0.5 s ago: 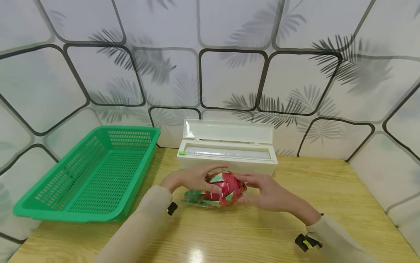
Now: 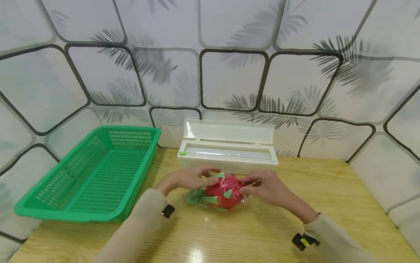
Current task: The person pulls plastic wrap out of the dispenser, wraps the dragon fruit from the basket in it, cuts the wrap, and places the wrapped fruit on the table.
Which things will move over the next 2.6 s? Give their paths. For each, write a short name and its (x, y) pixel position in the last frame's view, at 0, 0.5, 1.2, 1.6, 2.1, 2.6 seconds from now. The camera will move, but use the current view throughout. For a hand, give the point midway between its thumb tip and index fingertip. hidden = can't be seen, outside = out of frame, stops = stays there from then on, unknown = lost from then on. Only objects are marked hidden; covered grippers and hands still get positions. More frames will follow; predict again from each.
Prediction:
red dragon fruit in plastic wrap: (221, 191) (223, 187) (222, 188) (221, 188) (222, 188) (224, 183)
left hand: (221, 177) (197, 185) (193, 187) (190, 188) (201, 183) (207, 183)

